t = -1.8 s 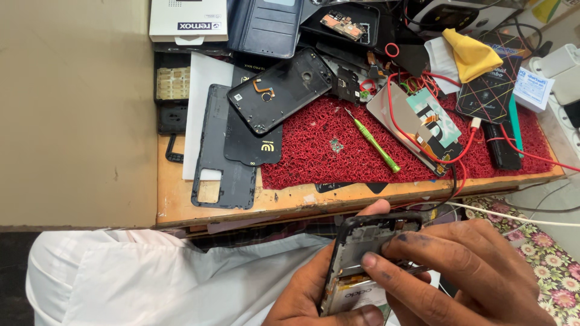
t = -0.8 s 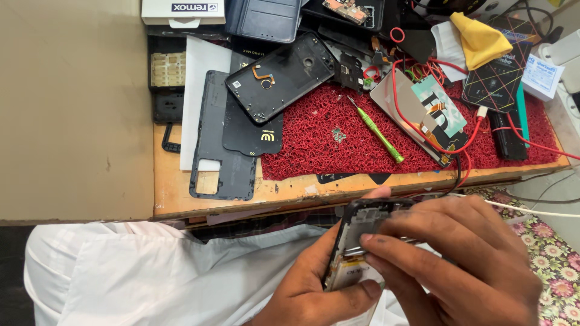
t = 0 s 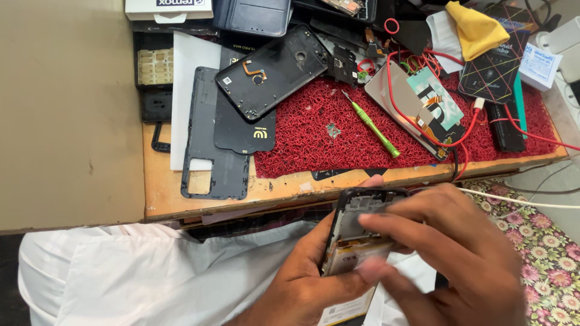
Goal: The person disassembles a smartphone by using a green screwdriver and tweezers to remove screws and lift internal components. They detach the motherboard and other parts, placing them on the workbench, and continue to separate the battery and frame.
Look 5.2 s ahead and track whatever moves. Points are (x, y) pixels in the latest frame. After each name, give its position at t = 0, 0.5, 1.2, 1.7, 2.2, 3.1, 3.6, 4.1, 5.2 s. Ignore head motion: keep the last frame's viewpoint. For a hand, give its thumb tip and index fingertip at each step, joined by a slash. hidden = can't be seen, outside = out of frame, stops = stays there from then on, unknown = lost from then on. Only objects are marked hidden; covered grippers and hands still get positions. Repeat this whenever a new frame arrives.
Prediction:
opened Oppo smartphone with battery: (355, 258) (345, 244) (341, 231) (335, 220) (343, 204) (371, 208) (364, 202) (364, 189) (304, 177)
metal tweezers: (375, 254) (388, 257) hidden hidden hidden (426, 244) (420, 267) (403, 259) outside
left hand: (368, 275)/(375, 190) (366, 265)/(359, 180) (355, 262)/(349, 168) (349, 254)/(333, 161) (351, 240)/(329, 158) (361, 259)/(350, 170) (362, 248)/(345, 163) (361, 236)/(341, 150) (320, 184)/(305, 121)
right hand: (355, 265)/(373, 214) (348, 248)/(352, 230) (348, 264)/(354, 259) (347, 261)/(350, 228) (347, 245)/(352, 237) (378, 242)/(376, 241) (370, 248)/(372, 236) (360, 235)/(361, 233) outside

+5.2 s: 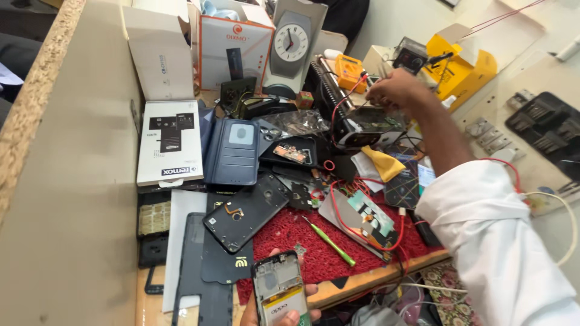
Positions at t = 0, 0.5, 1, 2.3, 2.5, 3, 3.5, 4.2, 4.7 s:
opened Oppo smartphone with battery: (282, 297) (279, 298) (273, 292) (280, 325) outside outside outside outside outside
metal tweezers: (373, 81) (328, 161) (327, 165) (317, 254) (303, 237) (316, 245) stops
left hand: (298, 302)/(277, 242) (295, 303)/(274, 243) (292, 291)/(273, 235) (244, 290)/(280, 261) (223, 291)/(262, 256) (224, 308)/(251, 261) (223, 316)/(266, 268) (232, 324)/(257, 269) (225, 319)/(255, 268)
right hand: (355, 94)/(363, 96) (325, 174)/(329, 168) (331, 167)/(328, 161) (314, 260)/(315, 252) (299, 241)/(302, 230) outside/(302, 298) outside/(298, 312) outside/(300, 317) outside/(305, 325)

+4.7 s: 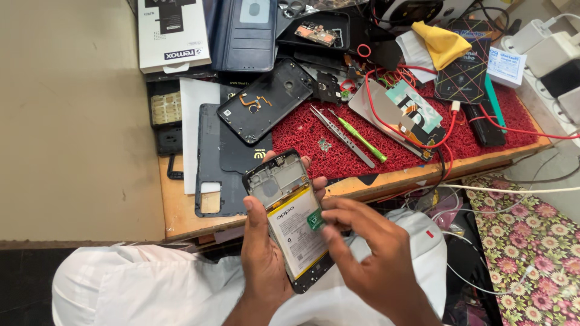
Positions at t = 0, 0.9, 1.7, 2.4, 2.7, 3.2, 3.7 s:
opened Oppo smartphone with battery: (290, 222) (299, 224) (289, 279) (285, 267) (289, 284) (276, 279) (356, 289)
left hand: (243, 198)/(274, 157) (244, 204)/(302, 172) (294, 262)/(296, 226) (303, 273)/(284, 227) (306, 276)/(294, 229) (300, 283)/(267, 236) outside/(319, 286)
right hand: (326, 229)/(325, 211) (351, 219)/(346, 215) (332, 271)/(331, 285) (311, 293)/(318, 296) (326, 295)/(334, 297) (335, 291)/(312, 322) (357, 310)/outside

